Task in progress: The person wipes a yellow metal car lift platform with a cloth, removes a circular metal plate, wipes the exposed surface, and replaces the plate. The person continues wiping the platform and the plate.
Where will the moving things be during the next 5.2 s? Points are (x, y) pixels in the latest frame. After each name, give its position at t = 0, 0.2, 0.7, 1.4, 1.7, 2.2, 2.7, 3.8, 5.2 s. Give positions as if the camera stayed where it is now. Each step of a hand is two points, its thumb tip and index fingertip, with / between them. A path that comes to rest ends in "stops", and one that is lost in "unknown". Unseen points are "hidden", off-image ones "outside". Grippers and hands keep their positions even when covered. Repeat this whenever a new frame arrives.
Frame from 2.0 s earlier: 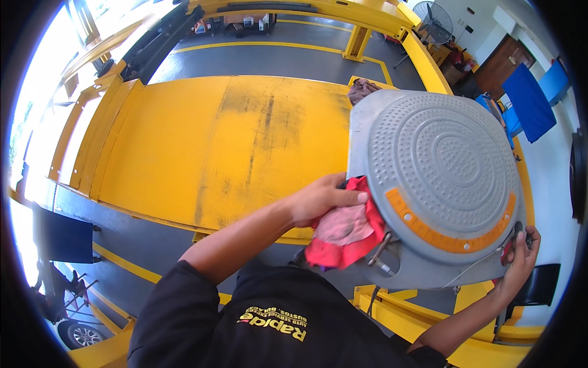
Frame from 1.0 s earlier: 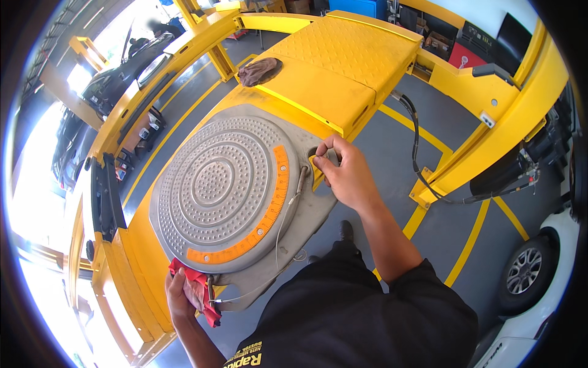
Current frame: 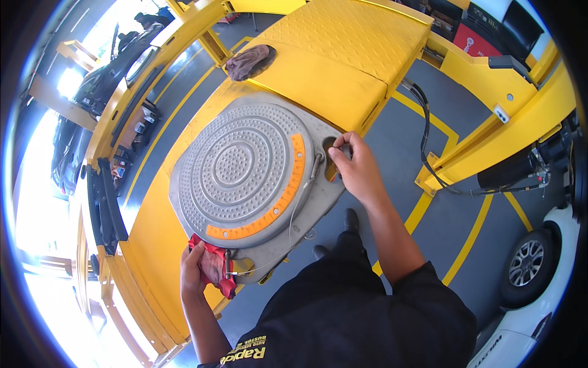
gray circular turn plate with orange scale: (246, 179) (250, 171) (250, 173) (247, 172) (244, 172) (256, 173) (261, 160) hidden hidden
red cloth: (213, 266) (215, 262) (232, 267) (225, 265) (226, 262) (238, 259) (238, 260) outside (173, 366)
left hand: (200, 242)/(210, 232) (201, 236)/(211, 226) (216, 240)/(224, 233) (217, 235)/(218, 244) (222, 232)/(214, 247) (230, 228)/(226, 243) (219, 236)/(221, 239) outside/(179, 367) outside/(165, 367)
right hand: (332, 151)/(338, 148) (332, 154)/(337, 149) (348, 170)/(352, 161) (347, 164)/(354, 158) (352, 158)/(359, 152) (362, 150)/(367, 147) (371, 131)/(371, 124) (97, 295)/(97, 290) (91, 327)/(95, 326)

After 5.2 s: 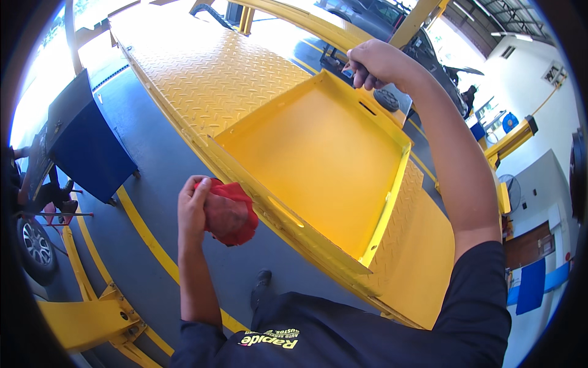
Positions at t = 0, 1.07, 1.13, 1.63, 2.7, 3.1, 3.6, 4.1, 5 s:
red cloth: (229, 213) (307, 88) (288, 103) (214, 129) (344, 93) (344, 93) (342, 90) (362, 77) (487, 123)
yellow metal cover panel: (314, 166) (314, 166) (314, 166) (314, 166) (314, 166) (314, 166) (302, 153) (326, 157) (478, 259)
left hand: (205, 178)/(211, 182) (274, 222)/(281, 228) (271, 213)/(275, 221) (257, 206)/(258, 213) (249, 227)/(276, 220) (252, 223)/(289, 215) (283, 225)/(291, 227) (301, 258)/(302, 260) (408, 339)/(411, 338)
right hand: (351, 54)/(356, 69) (294, 80)/(298, 92) (284, 90)/(295, 94) (221, 139)/(231, 134) (339, 92)/(345, 90) (344, 102)/(346, 90) (342, 97)/(350, 93) (361, 79)/(365, 80) (489, 120)/(483, 119)

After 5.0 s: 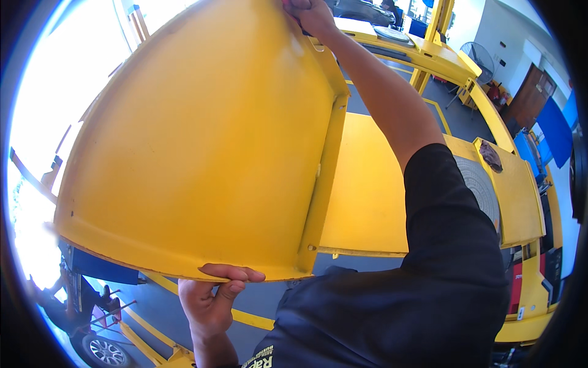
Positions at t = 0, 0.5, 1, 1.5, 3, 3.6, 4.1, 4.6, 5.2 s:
red cloth: (294, 6) (312, 15) (311, 19) (313, 24) (429, 44) (438, 13) (483, 60) (493, 102) (485, 105)
yellow metal cover panel: (207, 147) (267, 138) (281, 117) (292, 109) (515, 152) (377, 147) (395, 168) (401, 182) (389, 173)
left hand: (245, 278)/(242, 276) (305, 271)/(304, 270) (330, 251)/(327, 248) (335, 243)/(332, 238) (370, 242)/(366, 239) (403, 262)/(405, 227) (346, 255)/(366, 249) (361, 250)/(371, 248) (347, 238)/(358, 238)
right hand: (285, 3)/(291, 7) (304, 19)/(305, 18) (304, 23)/(303, 24) (305, 25)/(303, 26) (433, 0)/(415, 18) (465, 53)/(444, 64) (491, 101)/(471, 104) (490, 116)/(472, 115) (480, 119)/(461, 116)

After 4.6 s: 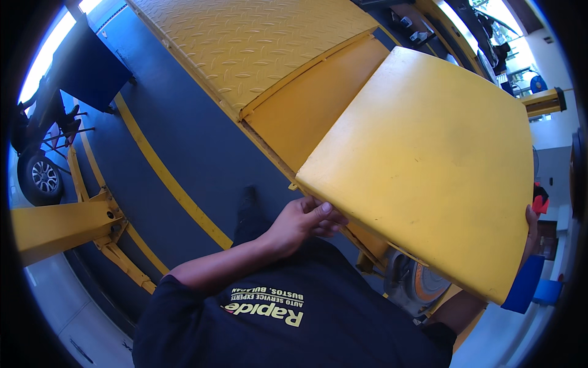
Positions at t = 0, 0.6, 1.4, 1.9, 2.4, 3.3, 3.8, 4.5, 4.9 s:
red cloth: (539, 200) (533, 193) (542, 195) (543, 205) (509, 219) (462, 238) (446, 210) (448, 210) (458, 214)
yellow metal cover panel: (432, 170) (427, 157) (425, 152) (412, 155) (409, 161) (403, 144) (381, 129) (373, 136) (365, 146)
left hand: (327, 203)/(337, 209) (324, 180)/(333, 189) (318, 179)/(327, 186) (309, 184)/(321, 183) (346, 78)/(329, 78) (380, 69)/(359, 71) (353, 50)/(332, 49) (363, 24)/(356, 26) (255, 201)/(255, 208)
right hand: (527, 206)/(515, 187) (520, 198)/(508, 177) (533, 202)/(519, 185) (525, 206)/(507, 183) (495, 224)/(486, 197) (449, 234)/(460, 225) (433, 206)/(442, 197) (436, 201)/(439, 193) (446, 208)/(434, 198)

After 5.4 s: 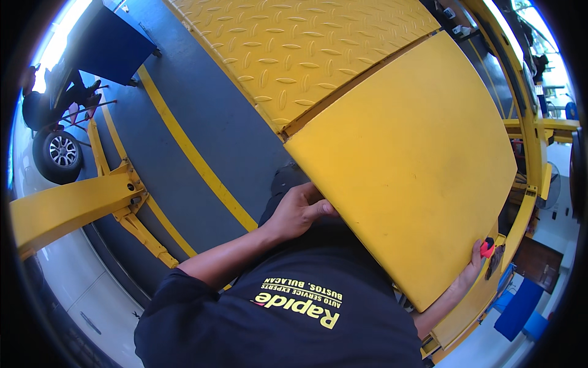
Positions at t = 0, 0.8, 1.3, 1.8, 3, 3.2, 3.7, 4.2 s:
red cloth: (487, 247) (490, 245) (487, 241) (483, 240) (470, 231) (468, 227) (457, 225) (457, 228)
yellow metal cover panel: (409, 166) (413, 173) (410, 169) (410, 158) (447, 175) (448, 181) (443, 177) (442, 182)
left hand: (335, 205)/(341, 189) (338, 198)/(342, 210) (348, 205)/(362, 214) (338, 194)/(350, 207) (349, 243)/(341, 249) (353, 242)/(348, 247) (346, 220)/(345, 236) (344, 219)/(344, 231)
right hand: (478, 239)/(470, 225) (482, 236)/(473, 219) (484, 233)/(475, 217) (478, 233)/(471, 218) (466, 229)/(462, 228) (463, 227)/(461, 226) (457, 229)/(451, 233) (461, 233)/(457, 240)

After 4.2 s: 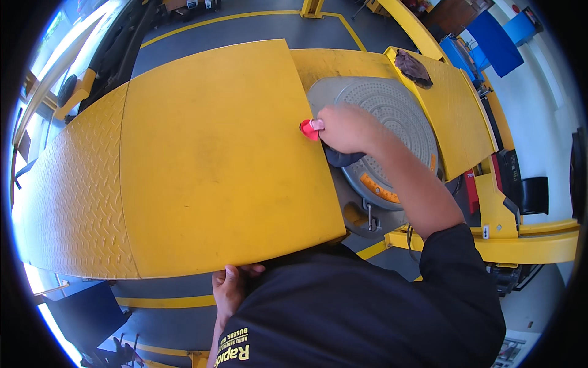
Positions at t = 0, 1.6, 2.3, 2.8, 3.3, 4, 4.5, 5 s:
red cloth: (312, 131) (343, 230) (349, 269) (414, 206) (427, 188) (456, 162) (420, 143) (410, 116)
left hand: (225, 264)/(245, 262) (255, 297)/(263, 296) (344, 285)/(343, 280) (403, 244)/(398, 237) (381, 246)/(379, 236) (375, 246)/(375, 238) (373, 229)/(379, 221) (381, 215)/(386, 207)
right hand: (320, 128)/(331, 132) (343, 248)/(346, 237) (366, 267)/(352, 255) (411, 217)/(411, 209) (433, 187)/(432, 185) (448, 178)/(456, 167) (420, 153)/(432, 131) (414, 112)/(413, 103)

